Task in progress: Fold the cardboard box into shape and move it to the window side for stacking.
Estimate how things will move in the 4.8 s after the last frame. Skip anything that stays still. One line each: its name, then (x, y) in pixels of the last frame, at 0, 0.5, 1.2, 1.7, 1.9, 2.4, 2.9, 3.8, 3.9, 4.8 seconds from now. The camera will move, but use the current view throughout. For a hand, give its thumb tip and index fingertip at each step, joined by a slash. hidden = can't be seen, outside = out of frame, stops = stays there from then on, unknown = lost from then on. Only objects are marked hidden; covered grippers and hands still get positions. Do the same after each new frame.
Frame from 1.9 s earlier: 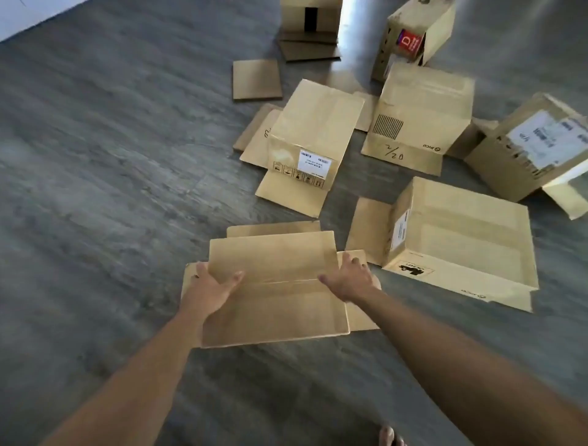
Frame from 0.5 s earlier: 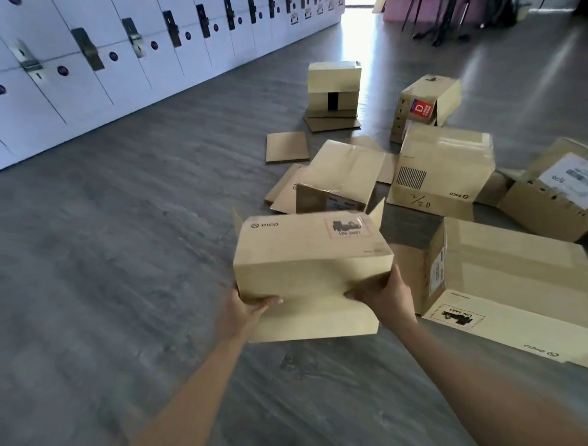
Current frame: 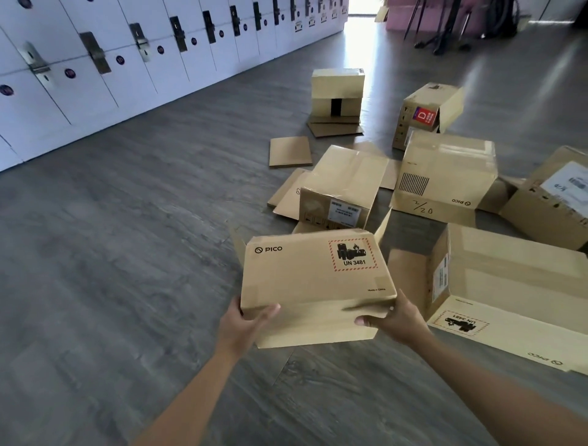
brown PICO cardboard box: (315, 283) (311, 274) (311, 263) (311, 276) (310, 277) (313, 278) (311, 278) (314, 297) stops
left hand: (276, 302)/(257, 295) (269, 265)/(252, 276) (273, 286)/(251, 282) (278, 334)/(262, 335) (282, 336)/(260, 336) (344, 322)/(324, 308) (316, 284)/(294, 258) (336, 355)/(311, 304) (331, 358)/(310, 303) (293, 252)/(277, 222)
right hand: (355, 316)/(378, 289) (351, 262)/(368, 260) (351, 293)/(374, 264) (360, 324)/(374, 322) (360, 332)/(375, 321) (355, 338)/(371, 313) (331, 285)/(344, 248) (326, 340)/(335, 299) (325, 340)/(334, 299) (320, 318)/(322, 281)

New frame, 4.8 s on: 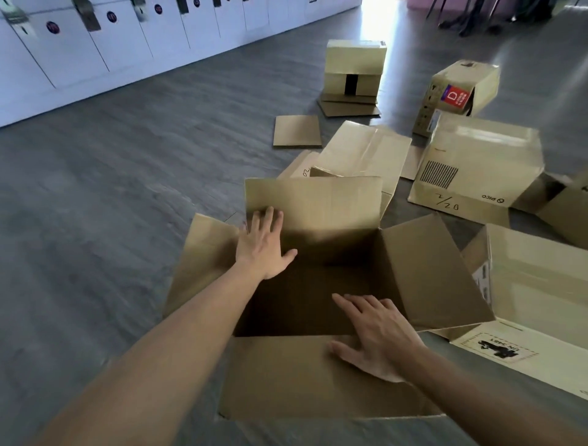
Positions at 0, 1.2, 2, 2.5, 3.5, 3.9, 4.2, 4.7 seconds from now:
brown PICO cardboard box: (317, 303) (324, 299) (333, 296) (323, 296) (317, 292) (318, 290) (319, 284) (314, 285)
left hand: (295, 249)/(278, 211) (277, 240)/(256, 225) (316, 309)/(299, 262) (311, 301)/(299, 262) (307, 285)/(295, 256) (319, 244)/(291, 232) (299, 273)/(281, 237) (290, 263)/(265, 233)
right hand: (329, 342)/(331, 289) (335, 307)/(346, 264) (412, 270)/(449, 236) (334, 289)/(351, 237) (352, 387)/(333, 281) (341, 288)/(362, 220) (340, 273)/(368, 234) (344, 281)/(368, 251)

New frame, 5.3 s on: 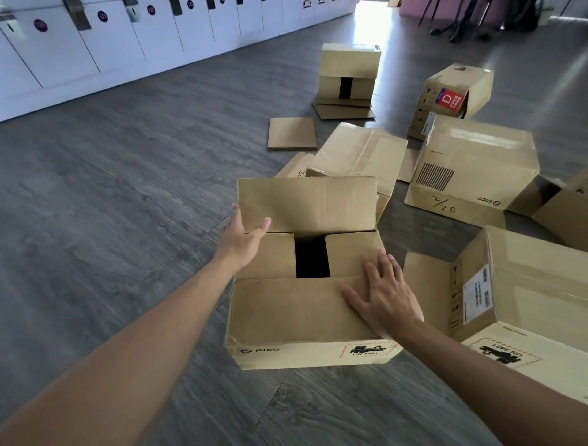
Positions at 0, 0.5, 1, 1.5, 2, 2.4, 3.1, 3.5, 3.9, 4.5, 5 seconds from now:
brown PICO cardboard box: (311, 287) (315, 300) (317, 300) (316, 299) (316, 298) (318, 302) (381, 4) hidden hidden hidden outside
left hand: (268, 216)/(235, 204) (269, 239)/(253, 225) (288, 307)/(270, 266) (270, 275)/(245, 263) (272, 277)/(255, 289) (272, 278)/(253, 291) outside/(245, 25) unknown
right hand: (344, 285)/(366, 256) (346, 285)/(387, 241) (343, 287)/(360, 255) (354, 272)/(374, 254) (356, 266)/(381, 279) (359, 271)/(374, 286) outside/(513, 11) unknown

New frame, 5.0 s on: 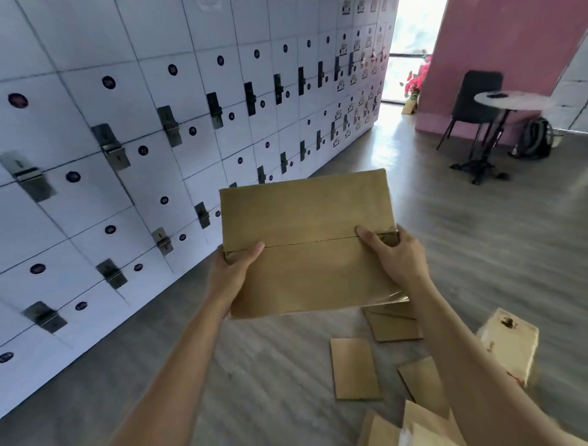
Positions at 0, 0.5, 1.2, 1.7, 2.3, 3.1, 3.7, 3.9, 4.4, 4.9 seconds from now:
brown PICO cardboard box: (311, 245) (328, 170) (316, 113) (350, 96) (351, 81) (385, 63) (394, 58) (399, 59) (399, 55) (404, 53)
left hand: (262, 238)/(243, 239) (300, 158)/(290, 161) (298, 105)/(292, 112) (336, 88)/(332, 92) (340, 74)/(335, 80) (375, 58)/(371, 62) (386, 53)/(383, 57) (391, 53)/(387, 58) (392, 51)/(387, 56) (398, 48)/(394, 53)
right hand: (360, 225)/(372, 232) (357, 156)/(367, 168) (334, 106)/(342, 115) (365, 89)/(371, 96) (364, 75)/(369, 82) (395, 57)/(399, 63) (404, 53)/(408, 59) (408, 54)/(412, 60) (407, 50)/(410, 55) (412, 49)/(415, 53)

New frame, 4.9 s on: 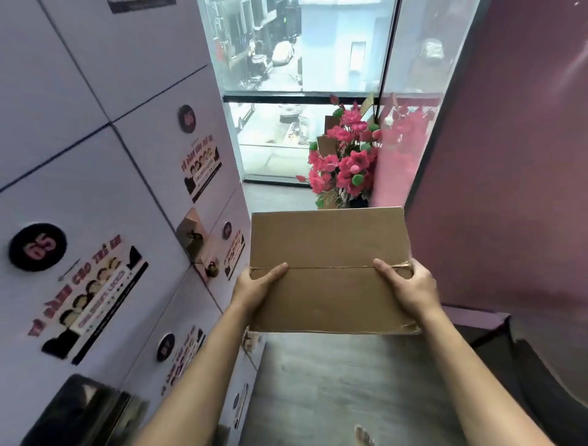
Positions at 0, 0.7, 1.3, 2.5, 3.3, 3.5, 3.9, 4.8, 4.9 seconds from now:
brown PICO cardboard box: (331, 271) (310, 146) (293, 111) (264, 107) (263, 157) (261, 169) (261, 180) (255, 175) (255, 174)
left hand: (286, 257)/(269, 256) (287, 149)/(277, 156) (276, 112)/(267, 123) (251, 105)/(244, 113) (253, 157)/(246, 161) (252, 167)/(244, 171) (252, 179)/(244, 182) (254, 180)/(251, 176) (254, 180)/(250, 175)
right hand: (375, 254)/(385, 256) (333, 137)/(338, 140) (310, 102)/(315, 110) (277, 105)/(284, 112) (273, 156)/(278, 160) (271, 167)/(277, 173) (273, 180)/(280, 182) (270, 177)/(275, 181) (270, 177)/(276, 180)

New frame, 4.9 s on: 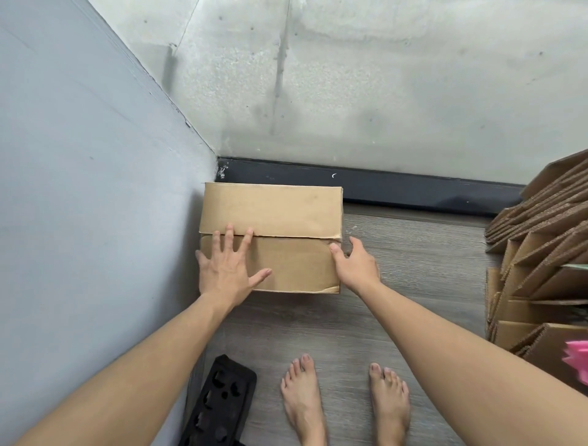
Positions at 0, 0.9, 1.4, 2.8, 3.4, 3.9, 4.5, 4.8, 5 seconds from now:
brown PICO cardboard box: (271, 238) (309, 302) (309, 302) hidden hidden hidden hidden hidden hidden

